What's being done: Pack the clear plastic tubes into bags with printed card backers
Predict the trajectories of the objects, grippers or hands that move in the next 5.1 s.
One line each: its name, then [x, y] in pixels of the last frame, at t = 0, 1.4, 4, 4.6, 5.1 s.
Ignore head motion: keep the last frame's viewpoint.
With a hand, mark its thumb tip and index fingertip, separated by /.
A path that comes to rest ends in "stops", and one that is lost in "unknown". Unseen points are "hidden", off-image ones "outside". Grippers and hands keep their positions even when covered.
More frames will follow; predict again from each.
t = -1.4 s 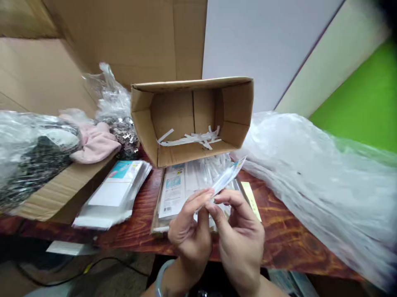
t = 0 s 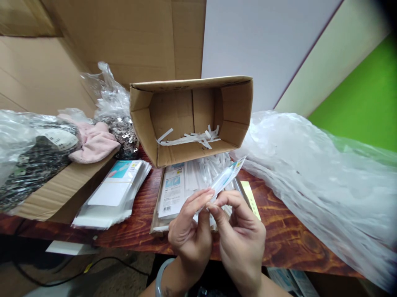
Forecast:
clear bag with printed card and tubes: [225, 180] [214, 202] [209, 218] [307, 211] [315, 227]
white adhesive liner strip: hidden [206, 216] [234, 201] [211, 154] [202, 134]
left hand: [206, 208]/[211, 198] [205, 190]/[204, 182] [208, 222]/[213, 207] unknown
right hand: [211, 203]/[214, 210] [211, 173]/[224, 187] [226, 213]/[219, 212] [281, 182]/[282, 183] [199, 127]/[200, 136]

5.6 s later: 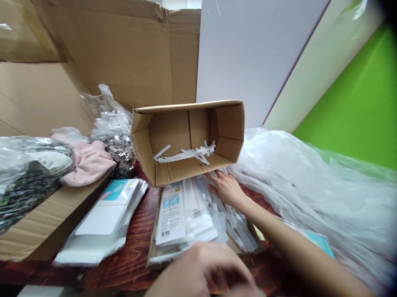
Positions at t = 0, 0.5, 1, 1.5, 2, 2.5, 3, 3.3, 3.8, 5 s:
clear bag with printed card: [171, 213] [177, 209] [182, 187] [189, 188] [202, 194] [201, 199] [199, 200] [202, 202] [200, 201] [203, 213]
bunch of clear plastic tubes: hidden hidden [231, 183] [244, 219] [268, 210] [262, 207] [255, 206] [256, 203] [238, 208] hidden
right hand: [211, 184]/[208, 174] [231, 189]/[226, 186] [242, 170]/[237, 173] [258, 222]/[266, 216] [297, 213]/[279, 206] [283, 213]/[276, 207] [269, 200]/[271, 203] [278, 196]/[272, 199] [252, 200]/[249, 204] [213, 253]/[210, 242]

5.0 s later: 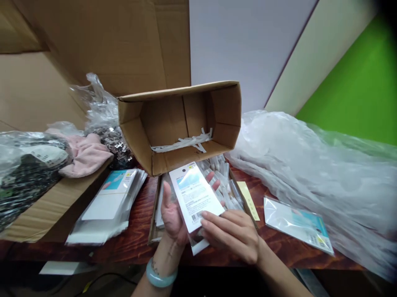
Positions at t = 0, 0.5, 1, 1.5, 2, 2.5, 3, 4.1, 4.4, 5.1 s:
clear bag with printed card: [195, 196] [192, 199] [189, 199] [189, 198] [188, 199] [186, 192] [187, 193] [186, 194] [187, 193] [199, 193]
bunch of clear plastic tubes: hidden hidden [213, 240] [214, 225] [208, 227] [206, 220] [206, 222] [207, 223] [208, 223] [217, 215]
left hand: [169, 180]/[204, 175] [190, 190]/[207, 188] [193, 196]/[207, 185] [195, 196]/[203, 183] [210, 211]/[203, 198] [200, 207]/[193, 194] [200, 208]/[193, 194] [201, 209]/[193, 195] [201, 208]/[195, 195] [209, 200]/[209, 193]
right hand: [206, 232]/[203, 223] [208, 237]/[205, 221] [211, 223]/[210, 215] [224, 243]/[220, 217] [247, 233]/[243, 221] [250, 199]/[248, 200] [250, 200]/[249, 200] [251, 200]/[251, 200] [250, 200]/[250, 202] [245, 218]/[249, 221]

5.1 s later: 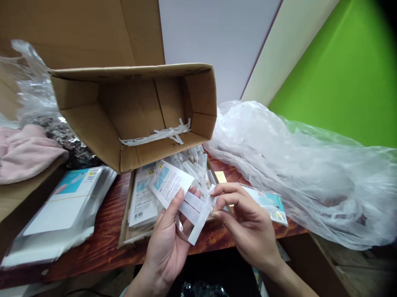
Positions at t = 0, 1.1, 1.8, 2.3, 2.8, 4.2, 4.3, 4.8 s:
clear bag with printed card: [173, 187] [179, 191] [171, 184] [181, 190] [197, 201] [195, 228] [195, 228] [189, 215]
bunch of clear plastic tubes: [192, 207] [195, 209] [192, 215] hidden hidden [196, 235] [196, 235] [192, 218]
left hand: [183, 193]/[184, 187] [188, 194]/[188, 187] [191, 197]/[188, 187] [204, 212]/[198, 206] unknown
right hand: [215, 208]/[218, 211] [203, 213]/[206, 207] [202, 235]/[197, 213] [196, 213]/[185, 197] [201, 213]/[199, 203] [195, 202]/[193, 206] [195, 201]/[187, 203] [197, 182]/[191, 173]

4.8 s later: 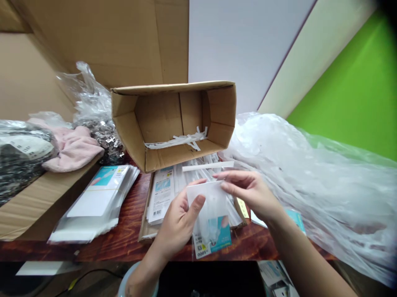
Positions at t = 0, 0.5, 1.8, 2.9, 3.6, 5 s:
clear bag with printed card: [209, 217] [206, 203] [212, 168] [213, 180] [213, 179] [207, 179]
bunch of clear plastic tubes: [212, 219] [207, 205] hidden hidden hidden hidden
left hand: [207, 194]/[209, 187] [194, 190]/[196, 181] [198, 185]/[184, 184] [195, 198]/[200, 191] [195, 206]/[199, 198] [195, 207]/[202, 200]
right hand: [218, 186]/[212, 177] [222, 186]/[219, 183] [222, 192]/[233, 184] [213, 199]/[214, 183] [196, 206]/[200, 205] [200, 205]/[203, 209]

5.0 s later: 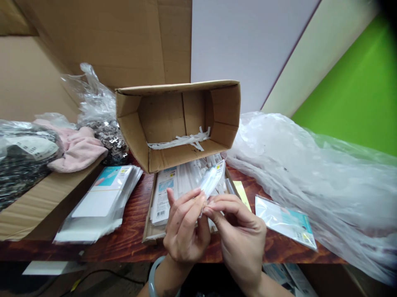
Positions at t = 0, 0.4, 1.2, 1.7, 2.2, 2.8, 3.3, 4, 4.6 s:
clear bag with printed card: [212, 180] [215, 182] [216, 185] [215, 183] [218, 179] [214, 180] [213, 182] [216, 184] [206, 198]
left hand: [200, 208]/[208, 201] [203, 209]/[208, 202] [196, 201]/[201, 197] [193, 200]/[199, 195] [196, 206]/[202, 197] [200, 212]/[204, 205] [201, 212]/[205, 205] [196, 206]/[201, 199] [191, 199]/[197, 198]
right hand: [206, 207]/[209, 211] [210, 203]/[212, 210] [207, 200]/[205, 198] [212, 207]/[215, 192] [198, 206]/[202, 204] [203, 213]/[205, 215] [205, 209]/[208, 219] [217, 197]/[214, 202] [216, 186]/[207, 191]

